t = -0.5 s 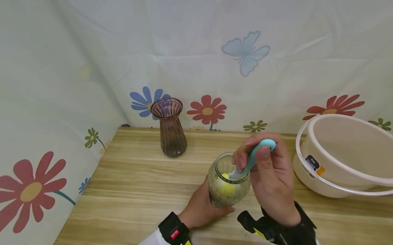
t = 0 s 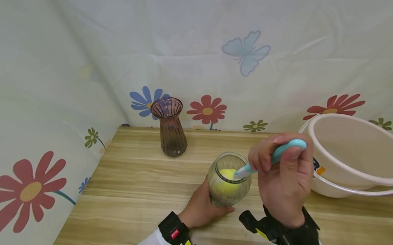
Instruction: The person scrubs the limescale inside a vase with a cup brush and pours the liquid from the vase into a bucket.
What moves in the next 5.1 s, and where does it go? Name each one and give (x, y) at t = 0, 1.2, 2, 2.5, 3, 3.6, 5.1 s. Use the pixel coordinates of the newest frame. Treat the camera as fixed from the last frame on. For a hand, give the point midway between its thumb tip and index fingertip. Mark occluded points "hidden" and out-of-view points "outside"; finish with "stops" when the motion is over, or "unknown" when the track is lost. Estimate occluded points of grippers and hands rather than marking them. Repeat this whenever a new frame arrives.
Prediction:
blue-handled cup brush with yellow sponge: (243, 171) (234, 173) (233, 174) (237, 173) (242, 171) (245, 172) (231, 173)
right hand: (282, 144) (242, 141) (239, 145) (259, 147) (273, 152) (281, 165) (233, 147)

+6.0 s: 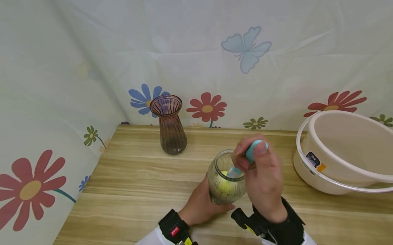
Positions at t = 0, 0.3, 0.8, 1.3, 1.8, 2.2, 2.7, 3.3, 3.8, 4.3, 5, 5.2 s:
blue-handled cup brush with yellow sponge: (235, 171) (238, 170) (234, 172) (232, 172) (233, 172) (235, 170) (239, 171) (234, 171) (233, 171) (234, 170) (244, 168) (244, 168)
right hand: (249, 148) (256, 149) (243, 148) (235, 151) (237, 148) (244, 145) (258, 150) (237, 146) (236, 145) (247, 144) (280, 147) (277, 146)

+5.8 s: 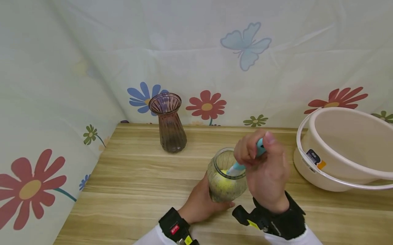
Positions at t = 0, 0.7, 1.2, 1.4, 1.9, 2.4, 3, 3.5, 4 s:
right hand: (261, 144) (241, 148) (235, 147) (241, 146) (257, 151) (238, 154) (239, 148) stops

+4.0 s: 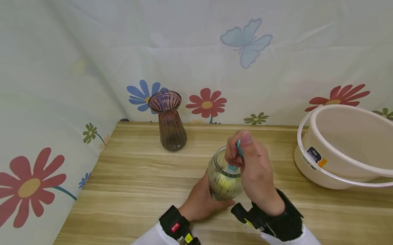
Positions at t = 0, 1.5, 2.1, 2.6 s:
blue-handled cup brush with yellow sponge: (232, 167) (239, 164) (246, 163) (260, 165)
right hand: (241, 145) (269, 139) (295, 145) (334, 162)

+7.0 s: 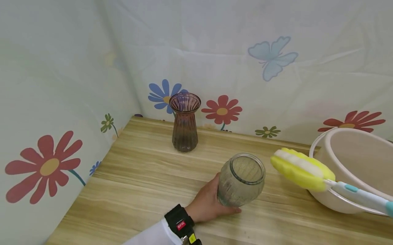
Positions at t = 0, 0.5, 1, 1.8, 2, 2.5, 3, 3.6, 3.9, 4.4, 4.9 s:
blue-handled cup brush with yellow sponge: hidden hidden hidden (309, 166) (307, 165) (304, 162) (311, 162) (305, 161) (304, 161) (306, 169) (300, 178)

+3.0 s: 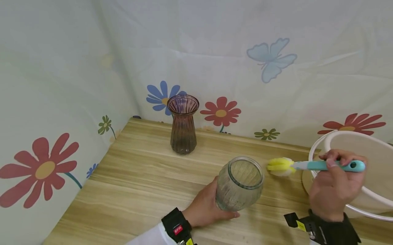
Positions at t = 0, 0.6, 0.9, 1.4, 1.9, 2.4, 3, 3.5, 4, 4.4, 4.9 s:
blue-handled cup brush with yellow sponge: (311, 165) (304, 164) (303, 164) (305, 173) (299, 181) (305, 187) (315, 198) (309, 202) (303, 198) (299, 197) (299, 196)
right hand: (332, 161) (321, 157) (321, 156) (324, 168) (312, 185) (326, 197) (341, 208) (327, 212) (319, 208) (314, 207) (315, 207)

